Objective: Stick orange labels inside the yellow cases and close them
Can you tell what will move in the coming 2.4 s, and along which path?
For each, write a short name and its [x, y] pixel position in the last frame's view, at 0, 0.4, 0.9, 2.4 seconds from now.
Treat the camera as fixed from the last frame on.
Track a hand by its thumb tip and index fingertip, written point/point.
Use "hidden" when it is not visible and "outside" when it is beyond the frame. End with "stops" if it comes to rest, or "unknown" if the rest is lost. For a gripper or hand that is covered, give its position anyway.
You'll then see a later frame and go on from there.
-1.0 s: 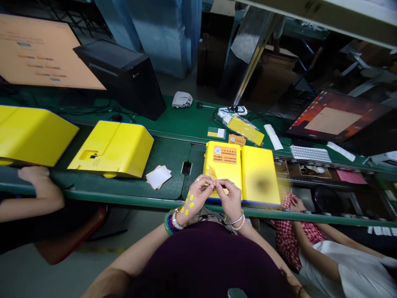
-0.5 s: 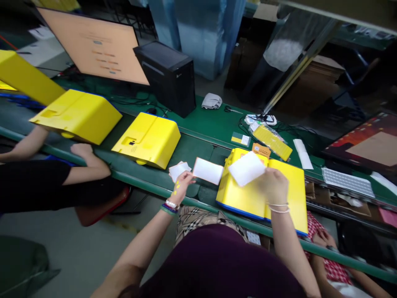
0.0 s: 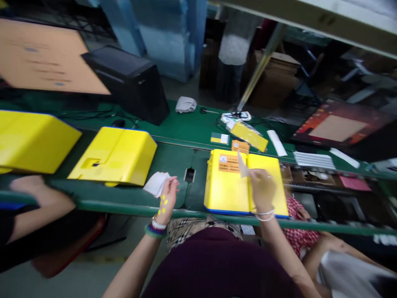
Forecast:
orange label: [242, 164] [249, 177] [271, 175] [269, 165]
left hand: [176, 181]/[177, 179] [245, 180]/[244, 175] [260, 177]/[251, 171] [257, 162]/[257, 165]
right hand: [250, 174]/[249, 176] [265, 186]/[263, 179] [286, 178]/[283, 181] [279, 168]/[278, 170]

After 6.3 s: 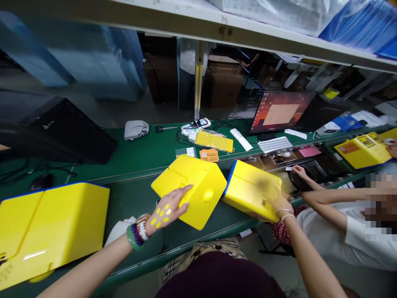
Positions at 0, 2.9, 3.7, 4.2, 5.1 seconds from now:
yellow case with blue base: [189, 189] [275, 175] stops
yellow case with blue base: [253, 190] [304, 166] stops
pile of white backing sheets: [121, 232] [212, 204] [249, 236] hidden hidden
left hand: [188, 202]/[192, 186] [196, 231]/[197, 223] [194, 212]/[194, 206] [205, 215]/[205, 210] [187, 215]/[181, 203]
right hand: [269, 198]/[275, 190] [206, 212]/[207, 211] [257, 228]/[256, 230] [203, 234]/[203, 235] [197, 202]/[197, 205]

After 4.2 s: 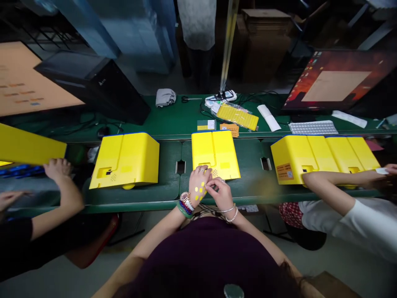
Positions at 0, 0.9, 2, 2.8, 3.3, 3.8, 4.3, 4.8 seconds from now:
yellow case with blue base: [215, 156] [215, 156] [215, 156] [224, 168] [219, 169] stops
orange label: hidden hidden hidden hidden [227, 128] [227, 128] [226, 128] [221, 149]
left hand: [211, 175]/[212, 171] [197, 173]/[193, 164] unknown
right hand: [206, 187]/[206, 188] [207, 165]/[207, 168] [203, 170]/[203, 166] [245, 165]/[244, 163] [232, 139]/[232, 134] [231, 132]/[229, 133] [230, 129]/[231, 129] [235, 158]/[230, 158]

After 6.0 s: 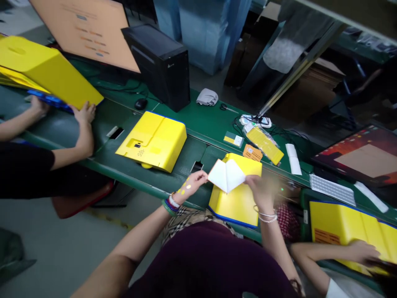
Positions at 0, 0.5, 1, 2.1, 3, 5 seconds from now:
yellow case with blue base: [236, 190] [236, 190] [236, 190] [236, 190] [236, 190] [230, 179]
orange label: [235, 175] [250, 173] [236, 183] [248, 170] [247, 169] hidden
white backing sheet: [218, 175] [188, 175] stops
left hand: [208, 179]/[208, 181] [188, 179]/[186, 177] [229, 183]/[232, 179] [236, 166]/[234, 170] [235, 166]/[233, 170] [216, 151]/[220, 153]
right hand: [247, 179]/[244, 182] [257, 183]/[254, 182] [249, 187]/[249, 184] [258, 174]/[257, 176] [258, 172]/[257, 174] unknown

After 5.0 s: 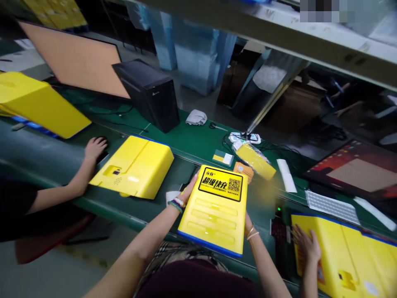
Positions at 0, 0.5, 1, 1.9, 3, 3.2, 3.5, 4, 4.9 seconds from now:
yellow case with blue base: [215, 209] [222, 211] [229, 214] stops
orange label: hidden [244, 170] [244, 169] [243, 193] [214, 188] [207, 184] [217, 176] [209, 185] [235, 189]

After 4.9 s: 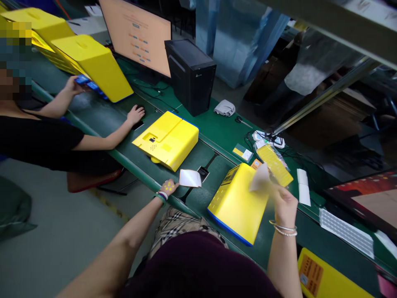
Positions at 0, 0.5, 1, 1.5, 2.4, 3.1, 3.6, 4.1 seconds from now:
yellow case with blue base: [240, 203] [240, 203] [240, 203] [240, 203] [240, 203] [240, 203] [239, 198] [255, 199]
orange label: [260, 178] [240, 189] [259, 190] [259, 184] [258, 182] [256, 183] [253, 181] [250, 224]
right hand: [271, 188]/[269, 187] [235, 198]/[234, 193] [269, 199]/[268, 202] [268, 192]/[267, 194] [267, 190]/[265, 192] [272, 203]/[263, 200] [268, 191]/[258, 193] [276, 179]/[280, 173]

